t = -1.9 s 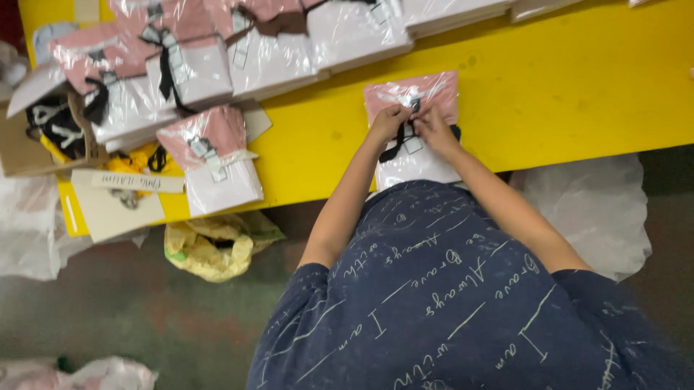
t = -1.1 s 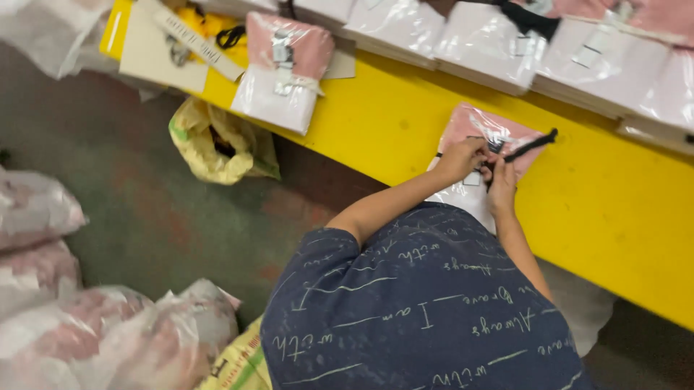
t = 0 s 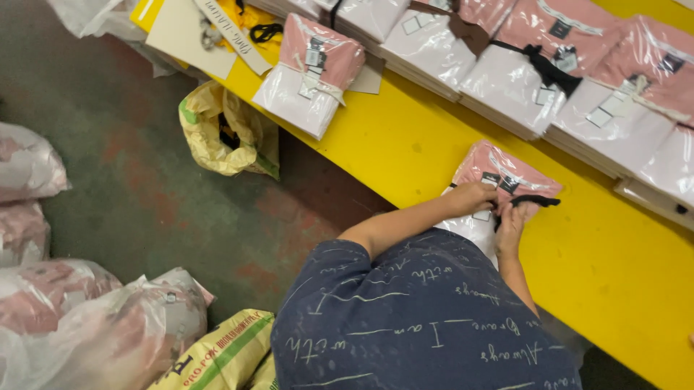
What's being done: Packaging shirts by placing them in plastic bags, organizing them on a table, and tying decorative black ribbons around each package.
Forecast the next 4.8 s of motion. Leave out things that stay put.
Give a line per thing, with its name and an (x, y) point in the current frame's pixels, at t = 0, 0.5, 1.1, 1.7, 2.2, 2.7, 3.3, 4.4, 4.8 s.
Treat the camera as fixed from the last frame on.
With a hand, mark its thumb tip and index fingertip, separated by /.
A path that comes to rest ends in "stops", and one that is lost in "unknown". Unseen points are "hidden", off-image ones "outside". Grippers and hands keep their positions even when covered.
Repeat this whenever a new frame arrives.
bundle of bagged pink and white shirts: (497, 204) (487, 200) (470, 180) (341, 62) (330, 69) (325, 61) stops
knotted black ribbon: (503, 205) (504, 213) (475, 201) (340, 81) (334, 81) (326, 77) stops
left hand: (493, 207)/(499, 203) (472, 183)/(474, 179) (433, 159)/(426, 156) (295, 46)/(295, 46) (275, 42)/(270, 26) outside outside outside outside
right hand: (512, 202)/(505, 213) (509, 211)/(509, 213) (495, 195)/(494, 184) (349, 88)/(361, 76) (335, 81)/(348, 81) (341, 81)/(357, 83) (388, 116)/(383, 121) (312, 19)/outside (343, 16)/outside

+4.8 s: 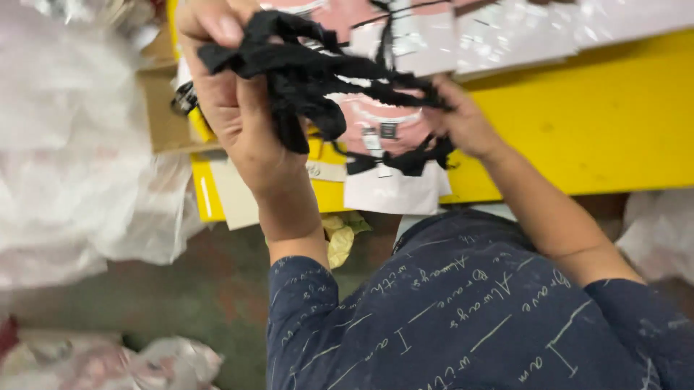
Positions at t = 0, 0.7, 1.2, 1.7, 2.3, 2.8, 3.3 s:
tangled bunch of black ribbons: (298, 70) (497, 100) stops
long black ribbon: hidden (613, 111) outside outside outside stops
left hand: (264, 65)/(233, 36) (578, 167)/(568, 127) (645, 111)/(624, 122) (684, 105)/(674, 112) outside outside outside
right hand: (424, 118)/(421, 98) (609, 119)/(603, 109) outside outside outside outside outside

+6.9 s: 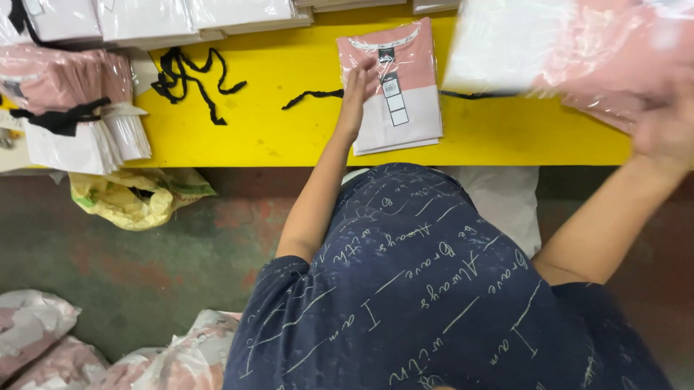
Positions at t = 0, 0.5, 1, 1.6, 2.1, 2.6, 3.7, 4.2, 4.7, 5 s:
bagged pink and white shirt: (564, 46) (399, 76) (390, 74) (389, 76) (390, 77) hidden hidden hidden hidden hidden
bagged pink and white shirt: hidden (642, 59) (637, 53) outside outside (401, 71) (387, 83) (387, 85) (382, 91) (383, 93)
left hand: (363, 73)/(372, 59) (373, 121)/(365, 99) (366, 120)/(339, 94) (355, 105)/(339, 90) (360, 69)/(359, 57) (346, 103)/(371, 85) (364, 113)/(358, 111) (361, 113)/(362, 109) (364, 136)/(374, 130) (375, 161)/(377, 162)
right hand: (655, 68)/(673, 44) (445, 67)/(449, 45) (653, 60)/(638, 94) (693, 63)/(681, 66) (683, 64)/(676, 69) (474, 70)/(458, 55) (444, 102)/(447, 96) (400, 96)/(367, 92) (375, 94)/(362, 76) (378, 89)/(363, 70)

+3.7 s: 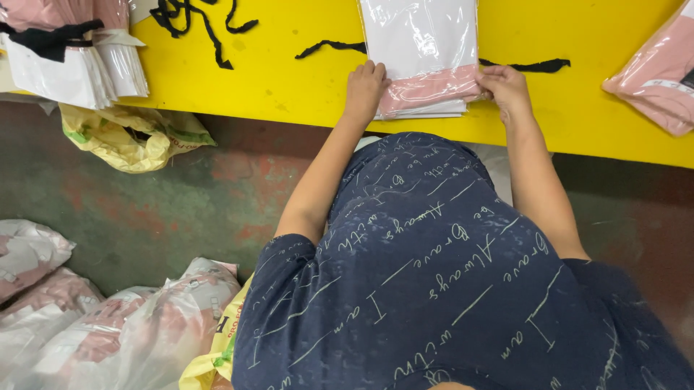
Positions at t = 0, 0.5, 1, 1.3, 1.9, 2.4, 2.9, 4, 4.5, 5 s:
bagged pink and white shirt: (423, 49) (424, 51) (420, 55) (421, 57) (422, 57) (428, 58) (428, 46) (431, 35) (428, 30) (438, 50)
left hand: (387, 79)/(381, 76) (384, 78)/(386, 73) (386, 106)/(397, 100) (394, 134)/(397, 136) (356, 133)/(352, 114) (387, 119)/(399, 110) (385, 78)/(386, 76) (376, 56)/(374, 53) (374, 75)/(411, 56) outside
right hand: (477, 77)/(481, 71) (430, 65)/(395, 55) (405, 58)/(392, 36) (408, 54)/(395, 29) (456, 47)/(443, 22) (459, 122)/(450, 114) (477, 65)/(469, 80) (472, 58)/(469, 74) (434, 97)/(441, 65) (532, 3)/(526, 14)

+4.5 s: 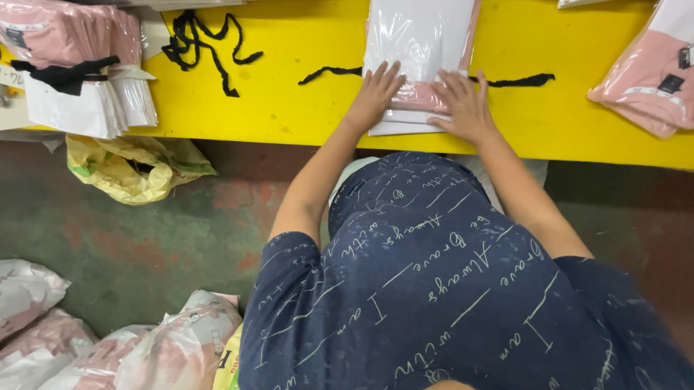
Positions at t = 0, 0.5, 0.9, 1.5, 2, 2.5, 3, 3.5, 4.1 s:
bagged pink and white shirt: (419, 52) (431, 66) (426, 95) (424, 67) (417, 75) (398, 78) (398, 78) (398, 78) hidden
bagged pink and white shirt: hidden hidden hidden (654, 68) (654, 68) (671, 62) outside (451, 75) (410, 75)
left hand: (372, 95)/(405, 76) (365, 6)/outside (394, 92)/(376, 79) (391, 80)/(378, 72) (384, 88)/(367, 77) (372, 96)/(354, 84) (345, 80)/(326, 70) (392, 57)/(394, 36) (363, 62)/(361, 56)
right hand: (429, 110)/(434, 81) (511, 19)/(507, 30) (470, 92)/(475, 85) (460, 83)/(471, 59) (515, 80)/(530, 68) (638, 105)/(649, 109) outside outside (458, 67)/(466, 49)

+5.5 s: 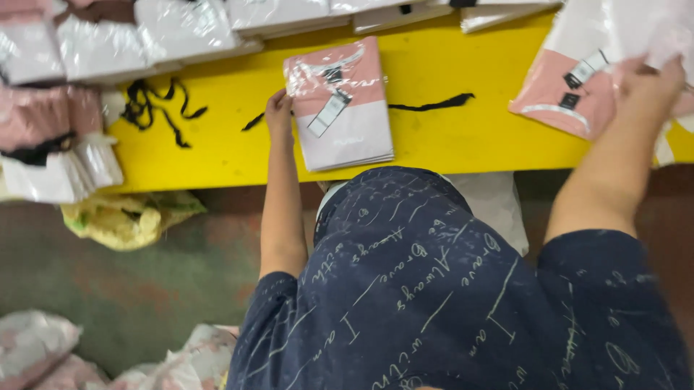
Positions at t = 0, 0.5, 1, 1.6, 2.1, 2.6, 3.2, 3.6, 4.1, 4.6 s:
bagged pink and white shirt: (653, 32) (559, 28) (356, 78) (364, 87) (361, 92) (357, 90) (350, 91) (348, 92) (351, 95) (351, 98)
left hand: (289, 96)/(284, 89) (293, 65)/(314, 52) (322, 82)/(322, 67) (329, 88)/(306, 77) (327, 91)/(315, 84) (331, 89)/(314, 90) (329, 91)/(311, 93) (327, 93)/(308, 94) (310, 64)/(304, 83) (319, 71)/(302, 85)
right hand: (685, 50)/(660, 63) (585, 102)/(615, 64) (410, 94)/(414, 79) (409, 78)/(417, 70) (392, 81)/(401, 81) (380, 92)/(391, 84) (373, 100)/(381, 84) (368, 103)/(379, 85) (365, 62)/(390, 55) (363, 62)/(385, 64)

